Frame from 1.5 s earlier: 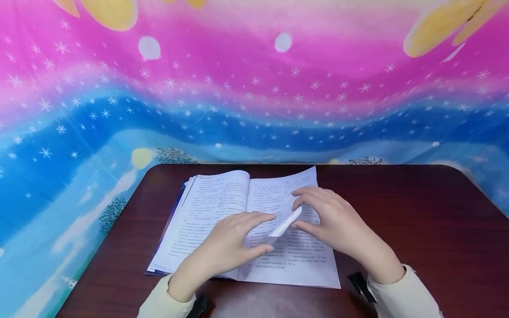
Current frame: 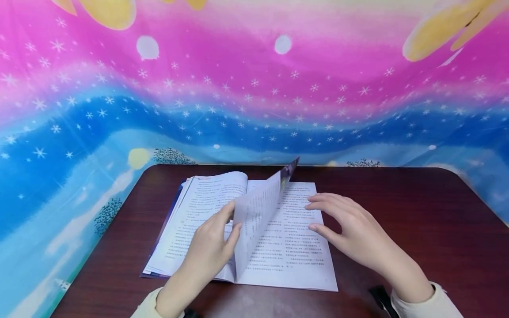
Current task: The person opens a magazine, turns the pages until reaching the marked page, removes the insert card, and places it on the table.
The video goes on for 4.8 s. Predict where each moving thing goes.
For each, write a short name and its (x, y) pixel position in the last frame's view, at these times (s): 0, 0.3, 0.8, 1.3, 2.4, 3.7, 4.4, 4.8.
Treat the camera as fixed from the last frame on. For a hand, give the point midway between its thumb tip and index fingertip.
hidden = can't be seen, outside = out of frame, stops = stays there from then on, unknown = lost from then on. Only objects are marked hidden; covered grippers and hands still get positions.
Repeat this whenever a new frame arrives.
left hand: (241, 214) (228, 209) (197, 210) (165, 220) (165, 250) (185, 255) stops
right hand: (311, 219) (313, 229) (320, 246) (326, 257) (326, 262) (321, 262) (316, 244) (309, 236)

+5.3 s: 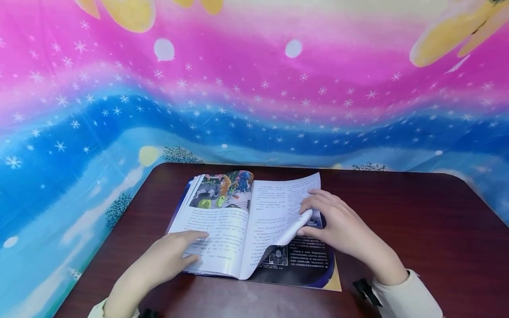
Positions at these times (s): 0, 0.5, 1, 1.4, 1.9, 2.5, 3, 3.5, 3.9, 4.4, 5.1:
left hand: (206, 250) (233, 240) (271, 235) (269, 230) (258, 221) (243, 215) (221, 218) (199, 221) (185, 221) (181, 246) (180, 251)
right hand: (302, 225) (293, 220) (287, 220) (284, 219) (289, 206) (304, 214) (312, 227) (323, 235) (327, 245) (330, 258) (329, 266)

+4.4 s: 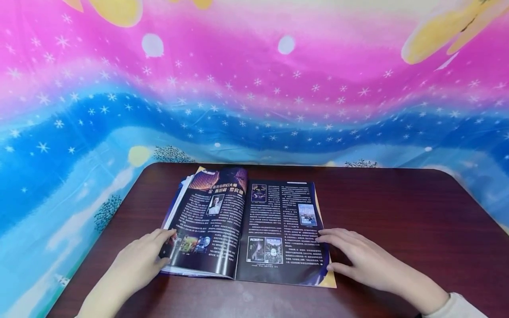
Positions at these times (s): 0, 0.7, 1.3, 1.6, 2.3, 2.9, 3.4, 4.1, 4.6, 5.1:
left hand: (174, 247) (173, 252) (173, 254) (173, 253) (173, 254) (203, 243) (253, 236) (272, 227) (263, 228) (219, 221)
right hand: (325, 255) (323, 263) (317, 252) (316, 247) (305, 229) (295, 221) (284, 216) (278, 213) (277, 210) (293, 213)

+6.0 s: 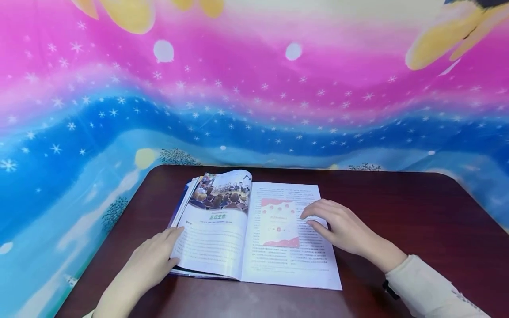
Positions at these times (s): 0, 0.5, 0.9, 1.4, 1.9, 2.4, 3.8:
pink and white insert card: (279, 223) (279, 223) (279, 223) (280, 223) (279, 222) (280, 221) (330, 225)
right hand: (309, 224) (302, 212) (295, 202) (291, 203) (287, 206) (289, 200) (337, 202)

